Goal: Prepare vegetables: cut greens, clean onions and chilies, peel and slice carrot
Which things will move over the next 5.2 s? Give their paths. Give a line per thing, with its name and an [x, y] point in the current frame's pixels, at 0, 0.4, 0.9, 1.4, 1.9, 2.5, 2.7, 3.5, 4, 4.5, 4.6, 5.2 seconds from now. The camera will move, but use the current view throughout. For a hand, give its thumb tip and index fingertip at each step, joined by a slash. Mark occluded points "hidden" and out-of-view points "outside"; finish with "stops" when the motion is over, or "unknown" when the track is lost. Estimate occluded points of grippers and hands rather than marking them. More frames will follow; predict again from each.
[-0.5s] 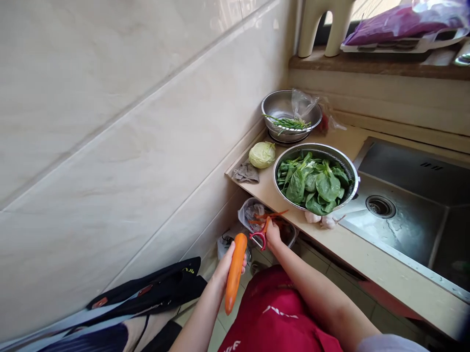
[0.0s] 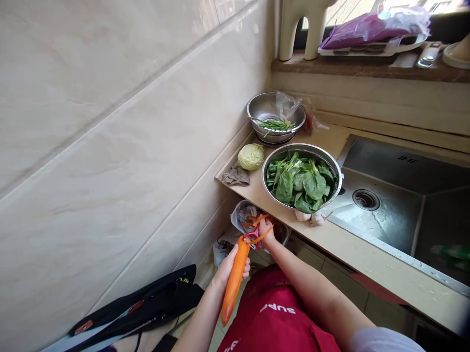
carrot: [236, 278] [233, 275] [232, 284] [237, 273] [228, 286] [235, 273] [232, 269] [224, 241] [224, 253] [230, 277] [228, 280] [227, 260]
red vegetable peeler: [254, 237] [254, 240] [252, 239] [252, 237] [252, 236] [253, 233] [253, 235] [257, 231] [248, 230] [247, 238] [250, 238] [258, 228]
left hand: [238, 244]/[247, 258] [233, 249]/[242, 259] [236, 252]/[242, 267] [239, 245]/[248, 256] [233, 259]/[241, 261] [242, 253]/[241, 243] [244, 254]/[242, 242] [232, 241]/[227, 231] [188, 262]/[213, 247] [238, 265]/[242, 249] [236, 270]/[241, 251] [235, 254]/[240, 241]

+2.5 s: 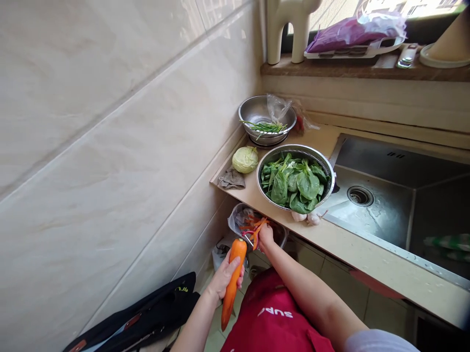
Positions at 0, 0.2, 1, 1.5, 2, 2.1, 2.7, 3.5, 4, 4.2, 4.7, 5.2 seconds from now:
carrot: [234, 279] [230, 274] [222, 247] [221, 258] [228, 284] [226, 286] [225, 266] [224, 270] [226, 271] stops
red vegetable peeler: [250, 237] [250, 238] [254, 234] [245, 233] [244, 242] [247, 241] [255, 231] [259, 230] [261, 229] [262, 229] [269, 229] [263, 229]
left hand: [240, 257]/[239, 248] [242, 259]/[240, 246] [229, 245]/[224, 236] [185, 271]/[210, 253] [236, 271]/[240, 253] [234, 276]/[239, 255] [232, 259]/[237, 246] [233, 265]/[239, 248] [231, 263]/[239, 254] [231, 262]/[238, 254] [232, 262]/[240, 257] [236, 259]/[242, 256]
right hand: [263, 215]/[259, 222] [261, 215]/[258, 222] [260, 221]/[261, 224] [254, 227]/[253, 229] [252, 225]/[253, 229] [254, 225]/[255, 229] [262, 223]/[264, 222] [268, 222]/[271, 222] unknown

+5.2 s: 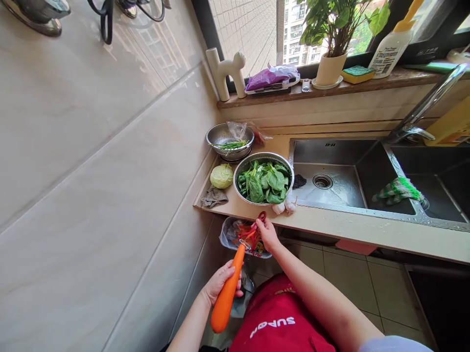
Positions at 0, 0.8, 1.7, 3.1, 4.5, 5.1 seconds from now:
carrot: [228, 288] [227, 289] [219, 262] [228, 302] [213, 274] [235, 262]
red vegetable peeler: [253, 230] [257, 227] [253, 230] [236, 237] [249, 233] [256, 235]
left hand: [235, 268]/[241, 264] [233, 257]/[245, 263] [234, 262]/[236, 252] [229, 268]/[239, 262] [223, 268]/[220, 253] [236, 271]/[234, 256]
right hand: [260, 218]/[261, 220] [259, 218]/[261, 221] [258, 218]/[258, 221] [244, 221]/[242, 223] [254, 223]/[258, 222] [262, 222]/[266, 221]

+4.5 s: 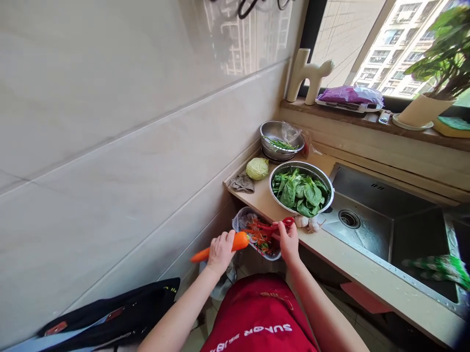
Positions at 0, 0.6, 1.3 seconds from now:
carrot: [222, 246] [244, 247] [229, 260]
left hand: [232, 246]/[235, 233] [243, 255]/[245, 242] [243, 246]/[244, 240]
right hand: [279, 222]/[282, 223] [288, 225]/[290, 226] [272, 230]/[274, 229]

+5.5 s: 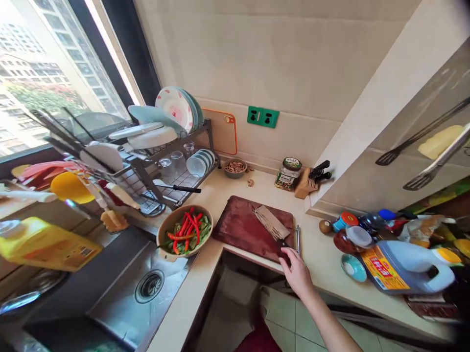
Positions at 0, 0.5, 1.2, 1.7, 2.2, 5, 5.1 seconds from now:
carrot: hidden hidden [257, 229] [256, 231] [260, 217] [249, 214] [247, 211]
cleaver with dark handle: [273, 226] [275, 216] [289, 217] [287, 216] [286, 215] [292, 223] [291, 220]
right hand: [282, 255]/[279, 247] [288, 236]/[284, 225] [300, 239]/[296, 241] [297, 237]/[293, 240] [292, 235]/[290, 239] [297, 238]/[297, 240] [298, 238]/[297, 240]

